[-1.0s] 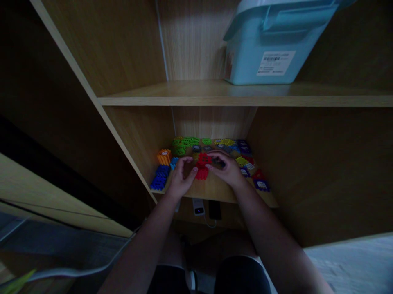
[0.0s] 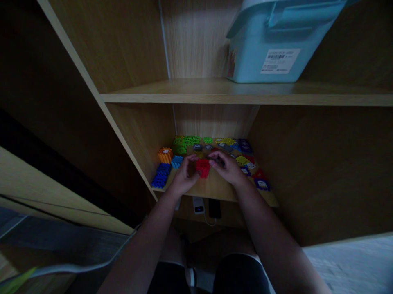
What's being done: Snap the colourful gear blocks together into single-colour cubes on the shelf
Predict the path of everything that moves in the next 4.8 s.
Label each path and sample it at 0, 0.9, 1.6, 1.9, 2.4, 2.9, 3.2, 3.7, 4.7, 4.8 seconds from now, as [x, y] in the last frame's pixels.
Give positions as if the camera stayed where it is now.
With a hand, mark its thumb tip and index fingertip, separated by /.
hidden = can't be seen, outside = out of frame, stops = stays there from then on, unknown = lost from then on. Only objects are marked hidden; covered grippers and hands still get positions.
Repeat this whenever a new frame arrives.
red square gear tile: [216, 150] [219, 151] [208, 153] [207, 157] [204, 155] [205, 159] [204, 162] [203, 164] hidden hidden
left hand: [201, 171]/[197, 157] [199, 168]/[196, 157] [202, 176]/[210, 164] [200, 171]/[207, 158] [202, 166]/[204, 155] [204, 170]/[200, 153] [202, 170]/[197, 153] stops
right hand: [210, 161]/[210, 157] [218, 153]/[222, 149] [208, 164]/[210, 157] [208, 165]/[213, 149] [206, 165]/[207, 155] [210, 162]/[211, 157] [209, 165]/[210, 159] [208, 168]/[209, 161] [220, 151]/[218, 151] [219, 149]/[219, 149]

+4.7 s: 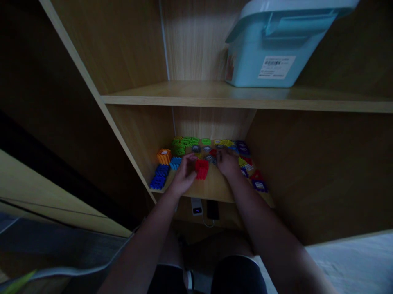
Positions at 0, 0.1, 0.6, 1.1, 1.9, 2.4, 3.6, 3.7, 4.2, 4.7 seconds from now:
red square gear tile: [213, 153] [213, 153] [216, 151] [219, 148] [216, 152] [213, 148] [207, 155] [207, 155] [205, 155] [203, 161]
left hand: [197, 170]/[194, 156] [196, 170]/[194, 155] [197, 169]/[194, 156] [196, 166]/[193, 156] [197, 165]/[194, 157] [197, 165]/[194, 157] [200, 171]/[203, 156] [199, 172]/[202, 156] [200, 171]/[199, 156] [198, 172]/[195, 155]
right hand: [218, 152]/[217, 152] [217, 150]/[217, 151] [212, 153]/[218, 151] [218, 151]/[218, 149] [216, 154]/[215, 149] [213, 155]/[215, 150] [206, 163]/[207, 160] [206, 162]/[207, 159] [208, 161]/[208, 159] [205, 167]/[208, 163]

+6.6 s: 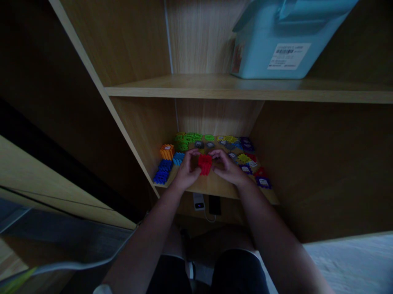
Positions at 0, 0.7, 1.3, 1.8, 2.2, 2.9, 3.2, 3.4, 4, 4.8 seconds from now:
left hand: [201, 166]/[198, 151] [200, 167]/[198, 151] [200, 168]/[198, 151] [203, 169]/[199, 151] [205, 169]/[199, 152] [204, 169]/[199, 152] [202, 168]/[198, 151] [198, 169]/[197, 153] [201, 175]/[201, 158] [201, 175]/[201, 158]
right hand: [211, 168]/[210, 156] [211, 167]/[210, 156] [211, 169]/[210, 156] [207, 170]/[209, 155] [207, 169]/[209, 155] [207, 169]/[209, 156] [208, 168]/[210, 155] [212, 164]/[211, 155] [209, 176]/[208, 157] [209, 174]/[207, 158]

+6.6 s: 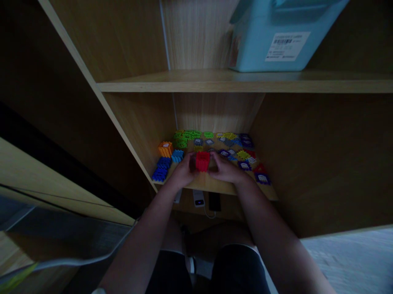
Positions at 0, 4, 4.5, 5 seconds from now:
red gear-block cube: [203, 162] [173, 161] stops
right hand: [208, 173]/[205, 156] [193, 178]/[192, 169] unknown

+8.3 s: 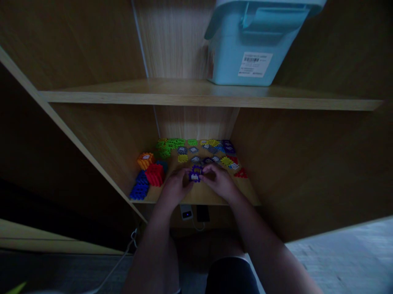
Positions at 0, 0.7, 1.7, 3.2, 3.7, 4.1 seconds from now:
left hand: [191, 181]/[192, 170] [198, 186]/[191, 164] [189, 180]/[192, 170] [187, 182]/[191, 174] [188, 182]/[191, 174] [193, 183]/[189, 166]
right hand: [202, 175]/[204, 172] [200, 183]/[204, 182] [199, 181]/[197, 178] [197, 182]/[196, 177] stops

